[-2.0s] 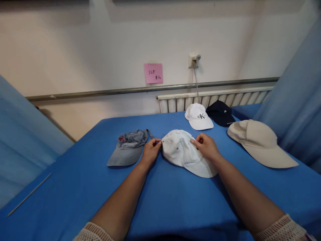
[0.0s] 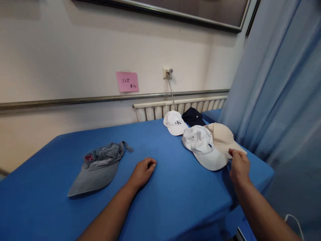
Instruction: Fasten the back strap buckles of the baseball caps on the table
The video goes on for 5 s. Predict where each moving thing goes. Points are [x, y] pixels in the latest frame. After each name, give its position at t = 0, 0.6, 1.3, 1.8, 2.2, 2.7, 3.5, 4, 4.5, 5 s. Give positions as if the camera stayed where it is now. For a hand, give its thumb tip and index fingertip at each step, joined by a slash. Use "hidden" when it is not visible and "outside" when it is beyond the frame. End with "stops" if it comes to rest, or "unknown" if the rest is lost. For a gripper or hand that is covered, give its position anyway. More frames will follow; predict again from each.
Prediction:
gray baseball cap with white lettering: [100, 166] [100, 166] [92, 168] [130, 151] [149, 154] [146, 151] [144, 148] stops
left hand: [155, 164]/[157, 165] [156, 166]/[157, 167] [117, 157]/[111, 152] [132, 159]/[137, 158] [132, 161]/[137, 158] [134, 158]/[136, 151] [151, 158]/[151, 159] [141, 152]/[142, 154] [146, 155]/[147, 156] [151, 157]/[151, 161]
right hand: [232, 149]/[230, 149] [227, 161]/[224, 160] [158, 156]/[158, 157] [164, 149]/[164, 148] [167, 147]/[167, 146] [160, 154]/[162, 158] [157, 163]/[153, 156] [160, 154]/[160, 153] [160, 155]/[157, 151] [158, 153]/[160, 152]

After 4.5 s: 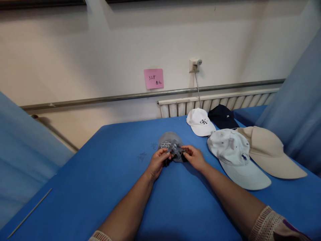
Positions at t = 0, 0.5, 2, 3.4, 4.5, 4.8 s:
left hand: [171, 153]/[171, 153] [175, 155]/[175, 158] [166, 148]/[169, 153] [174, 157]/[174, 163] [177, 159]/[176, 163] [177, 158]/[175, 157]
right hand: [184, 153]/[181, 149] [182, 151]/[184, 151] [185, 150]/[185, 146] [179, 160]/[177, 156] stops

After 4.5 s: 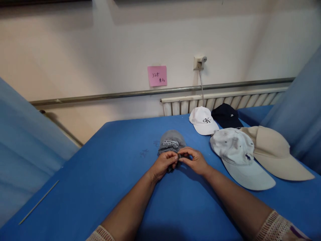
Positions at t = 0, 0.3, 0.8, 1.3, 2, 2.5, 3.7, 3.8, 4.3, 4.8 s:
left hand: [179, 156]/[178, 161] [179, 155]/[177, 154] [184, 162]/[181, 155] [181, 159]/[179, 156] [180, 157]/[178, 152] [180, 156]/[177, 151] [177, 156]/[174, 158] [177, 157]/[174, 159] [178, 154]/[179, 156] [179, 154]/[177, 157]
right hand: [180, 159]/[178, 155] [180, 158]/[179, 153] [181, 156]/[180, 153] [186, 151]/[186, 150] [184, 154]/[183, 148] [181, 156]/[178, 153] [180, 158]/[177, 153] stops

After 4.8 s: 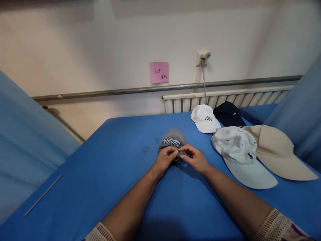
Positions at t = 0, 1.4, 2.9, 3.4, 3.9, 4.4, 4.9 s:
gray baseball cap with white lettering: [173, 143] [173, 144] [176, 153] [176, 152] [176, 158] [177, 157] [176, 168]
left hand: [180, 152]/[178, 155] [180, 157]/[181, 152] [174, 155]/[176, 155] [170, 155]/[172, 148] [169, 148]/[170, 143] [172, 149]/[172, 149] [179, 152]/[174, 152]
right hand: [181, 156]/[179, 151] [185, 150]/[188, 152] [184, 158]/[186, 163] [183, 157]/[183, 159] [182, 159]/[183, 153] [190, 148]/[190, 148] [179, 160]/[175, 157]

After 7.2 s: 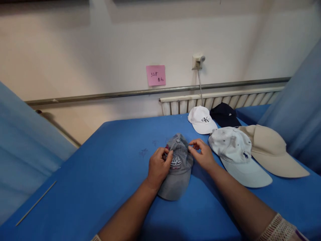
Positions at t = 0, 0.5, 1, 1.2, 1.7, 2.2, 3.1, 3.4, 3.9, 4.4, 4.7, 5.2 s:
gray baseball cap with white lettering: [178, 167] [177, 168] [176, 169] [177, 168] [180, 168] [179, 171] [178, 174] [178, 175] [178, 169] stops
left hand: [172, 153]/[170, 157] [169, 151]/[170, 148] [168, 148]/[170, 144] [164, 145]/[164, 143] [166, 146]/[166, 142] [174, 149]/[176, 144] [173, 151]/[175, 147] [174, 153]/[176, 148] [171, 149]/[171, 143] [171, 146]/[171, 141] [172, 146]/[172, 141] [170, 144]/[170, 140]
right hand: [190, 148]/[189, 146] [186, 150]/[185, 150] [186, 149]/[185, 150] [189, 146]/[189, 147] [189, 147]/[187, 149] [189, 146]/[185, 145] [184, 158]/[182, 159] [187, 161]/[184, 162] [193, 143]/[191, 141] [186, 148]/[183, 142] [184, 149]/[179, 142] [189, 141]/[188, 140]

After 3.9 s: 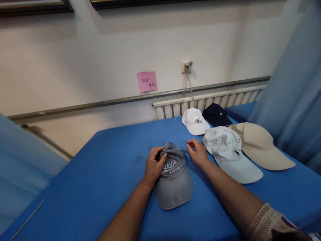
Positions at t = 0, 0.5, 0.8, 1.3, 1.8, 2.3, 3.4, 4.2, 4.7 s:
gray baseball cap with white lettering: [173, 174] [174, 173] [174, 173] [174, 173] [173, 174] [179, 167] [191, 141] [184, 144] [184, 144]
left hand: [166, 154]/[166, 148] [165, 151]/[166, 146] [166, 151]/[166, 146] [164, 150]/[164, 145] [165, 151]/[167, 149] [169, 141]/[169, 140] [184, 121]/[181, 121] [181, 162]/[176, 172] [169, 147]/[166, 138]
right hand: [187, 146]/[186, 145] [181, 152]/[178, 146] [179, 153]/[174, 146] [184, 145]/[182, 143] [176, 160]/[177, 161] [187, 150]/[187, 153] [214, 135]/[213, 136] [180, 180]/[183, 183] [186, 146]/[184, 134]

